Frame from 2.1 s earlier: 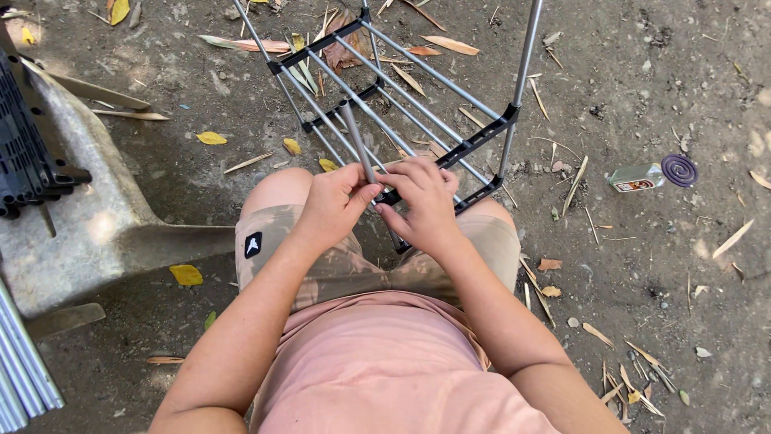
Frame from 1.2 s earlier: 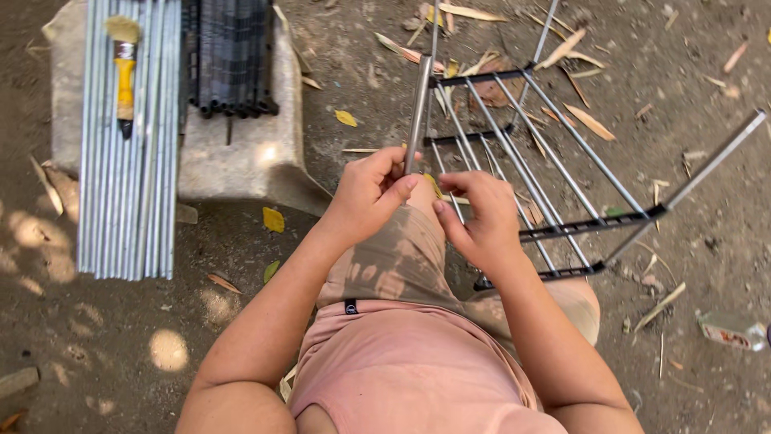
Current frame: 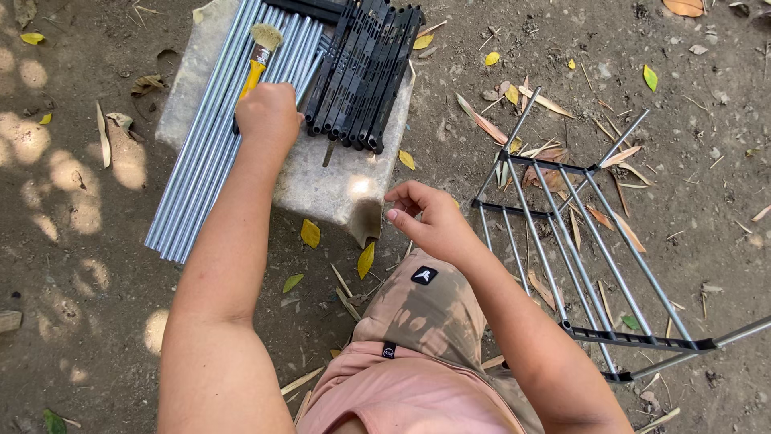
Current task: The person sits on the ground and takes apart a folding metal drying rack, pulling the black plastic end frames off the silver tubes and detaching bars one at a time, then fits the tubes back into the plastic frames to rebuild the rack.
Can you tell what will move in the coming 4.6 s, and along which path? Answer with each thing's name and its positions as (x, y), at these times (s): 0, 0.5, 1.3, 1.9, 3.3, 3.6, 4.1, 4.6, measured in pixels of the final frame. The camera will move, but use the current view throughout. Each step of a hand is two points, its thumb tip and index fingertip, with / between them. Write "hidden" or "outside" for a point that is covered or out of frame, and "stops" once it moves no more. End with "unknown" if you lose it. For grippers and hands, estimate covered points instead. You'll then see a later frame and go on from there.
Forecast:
metal rack with black plastic end frames: (584, 259) (584, 259) (563, 259) (547, 269) (560, 275) (584, 270) stops
short silver tube: (308, 78) (323, 109) (323, 109) (323, 109) (323, 109) (323, 109) (323, 109) hidden
short silver tube: (742, 330) (742, 330) (742, 330) (702, 260) (622, 221) (564, 215) (410, 141) (303, 71)
left hand: (304, 118)/(283, 105) (314, 104)/(301, 89) (582, 349)/(592, 325) (682, 306)/(678, 303) (586, 256)/(584, 258) (520, 244)/(525, 237) (383, 190)/(373, 183) (298, 106)/(285, 104)
right hand: (391, 216)/(390, 200) (416, 235)/(415, 217) (688, 329)/(692, 317) (640, 313)/(632, 302) (651, 326)/(678, 322) (586, 262)/(596, 242) (399, 155)/(395, 157) (374, 182)/(371, 165)

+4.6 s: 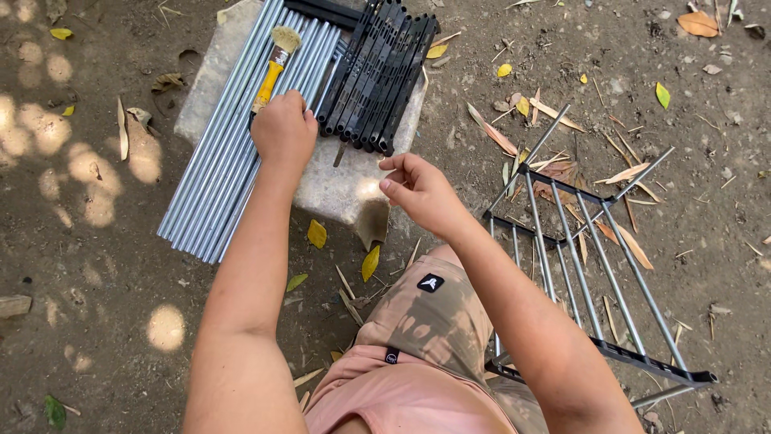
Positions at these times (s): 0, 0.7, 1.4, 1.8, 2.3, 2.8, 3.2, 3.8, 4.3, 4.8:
metal rack with black plastic end frames: (584, 277) (584, 277) (582, 283) (594, 296) (645, 296) (646, 240) (591, 213) (589, 224) (598, 239) (539, 246)
short silver tube: (546, 135) (546, 135) (546, 135) (546, 135) (546, 135) (546, 135) (546, 135) (631, 347) (648, 353) (549, 290)
left hand: (313, 108)/(301, 105) (315, 99)/(306, 91) (517, 315)/(546, 306) (558, 321)/(572, 303) (547, 190)/(549, 177) (650, 209)/(636, 197) (604, 282)/(603, 264) (587, 311)/(614, 293) (601, 233)/(591, 222) (474, 212)/(474, 197)
right hand: (384, 185)/(382, 169) (439, 228)/(434, 206) (524, 361)/(534, 340) (625, 365)/(605, 349) outside (770, 409)/(722, 383) (721, 410)/(763, 419) (599, 317)/(622, 325) (669, 345)/(668, 332) (608, 298)/(610, 287)

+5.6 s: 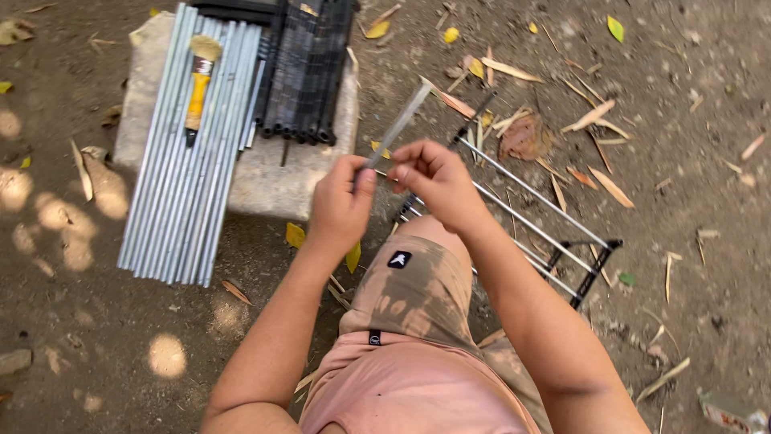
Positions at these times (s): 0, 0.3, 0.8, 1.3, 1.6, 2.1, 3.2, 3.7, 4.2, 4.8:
metal rack with black plastic end frames: (518, 223) (518, 223) (518, 223) (518, 223) (505, 214) (529, 217) (594, 240) (553, 263) (549, 287) (537, 289)
short silver tube: (399, 125) (235, 85) (259, 71) hidden hidden hidden hidden hidden hidden hidden
short silver tube: (478, 111) (478, 111) (478, 111) (478, 111) (478, 111) (478, 111) (478, 111) (478, 111) (478, 111) (576, 148)
left hand: (370, 170)/(365, 165) (234, 118)/(220, 117) (266, 111)/(249, 107) (325, 110)/(312, 101) (440, 194)/(430, 169) (462, 176)/(462, 180) (573, 242)/(569, 226) (516, 209)/(513, 207) (532, 245)/(523, 240) (513, 242)/(509, 230)
right hand: (403, 169)/(400, 159) (387, 190)/(381, 181) (390, 193)/(382, 184) (419, 201)/(413, 191) (495, 234)/(493, 230) (506, 255)/(501, 249) (647, 296)/(609, 282) (651, 342)/(601, 352) (594, 257)/(605, 234) (567, 179)/(563, 173)

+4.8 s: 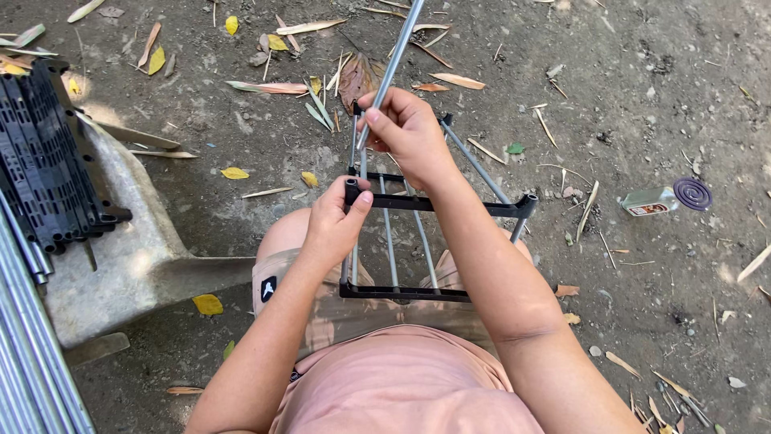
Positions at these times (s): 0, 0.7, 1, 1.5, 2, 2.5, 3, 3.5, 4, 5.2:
metal rack with black plastic end frames: (422, 217) (435, 211) (435, 211) (435, 211) (435, 211) (435, 211) (420, 191) (445, 143) (436, 150) (471, 181)
short silver tube: (390, 70) (298, 81) (34, 179) (48, 184) hidden hidden hidden hidden hidden hidden
left hand: (370, 194)/(364, 184) (257, 162)/(251, 158) (53, 261)/(44, 266) (58, 237)/(42, 248) (35, 211)/(4, 216) (351, 218)/(332, 192) (349, 178)/(354, 180) (367, 184)/(349, 160) (439, 173)/(438, 168) (372, 170)/(372, 166)
right hand: (371, 112)/(367, 108) (318, 160)/(309, 136) (290, 173)/(277, 148) (267, 181)/(252, 155) (283, 171)/(264, 144) (510, 172)/(506, 147) (524, 194)/(510, 189) (452, 193)/(446, 187) (436, 194)/(433, 193) (578, 149)/(621, 131)

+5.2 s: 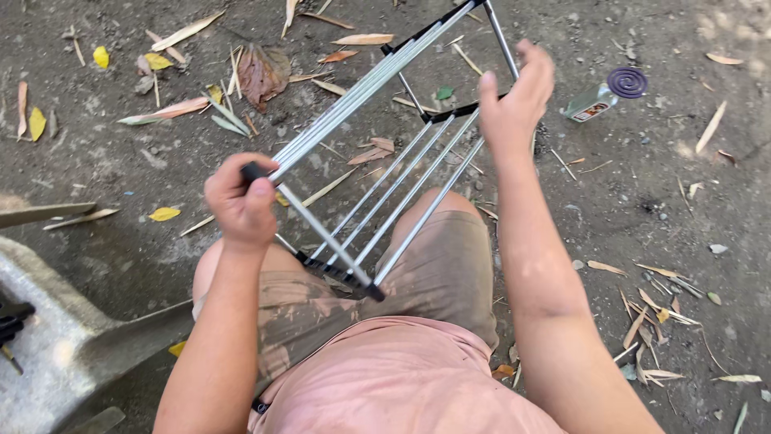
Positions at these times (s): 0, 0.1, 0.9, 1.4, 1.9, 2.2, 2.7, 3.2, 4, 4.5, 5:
metal rack with black plastic end frames: (379, 151) (377, 145) (404, 67) (371, 115) (376, 130) (373, 132) (362, 147) (363, 143) (350, 134) (344, 137) (354, 132)
left hand: (266, 177)/(272, 169) (247, 191)/(260, 178) (269, 121)/(250, 95) (354, 156)/(362, 153) (356, 165)/(364, 166) (347, 160)/(356, 161) (316, 196)/(330, 191) (258, 195)/(280, 173) (346, 170)/(349, 175) (331, 163)/(333, 171) (271, 141)/(286, 154)
right hand: (488, 78)/(522, 46) (518, 46)/(549, 11) (465, 79)/(469, 63) (386, 186)/(386, 171) (364, 190)/(373, 183) (359, 198)/(382, 203) (444, 118)/(456, 89) (432, 50)/(425, 57) (355, 190)/(361, 184) (378, 203)/(373, 198) (428, 124)/(461, 101)

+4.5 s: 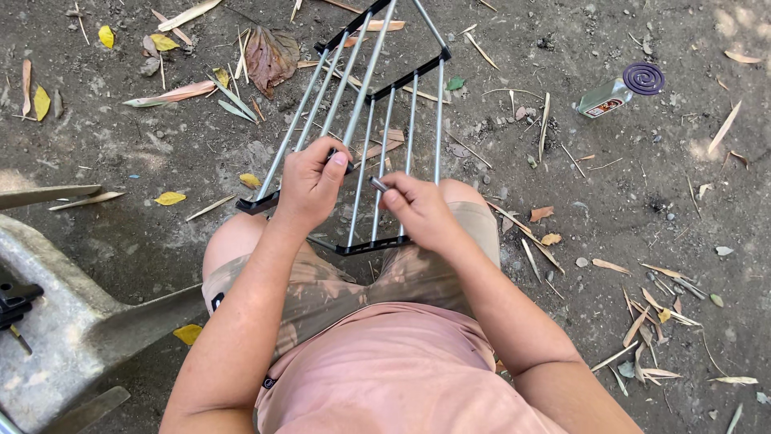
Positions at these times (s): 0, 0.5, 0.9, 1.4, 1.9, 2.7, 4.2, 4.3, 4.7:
metal rack with black plastic end frames: (355, 127) (366, 122) (393, 127) (387, 77) (393, 87) (334, 112) outside outside outside
rack shelf of silver bars with black ends: hidden hidden hidden hidden hidden (391, 120) (332, 83) stops
left hand: (342, 152)/(343, 161) (282, 129)/(296, 142) (247, 139)/(269, 150) (213, 154)/(218, 140) (400, 138)/(382, 102) (360, 115)/(364, 107) outside/(70, 35) outside/(92, 23) unknown
right hand: (387, 195)/(382, 190) (439, 116)/(474, 92) (489, 48)/(513, 26) (540, 49)/(544, 48) (444, 127)/(457, 120) (383, 140)/(391, 150) (421, 190)/(401, 132) unknown

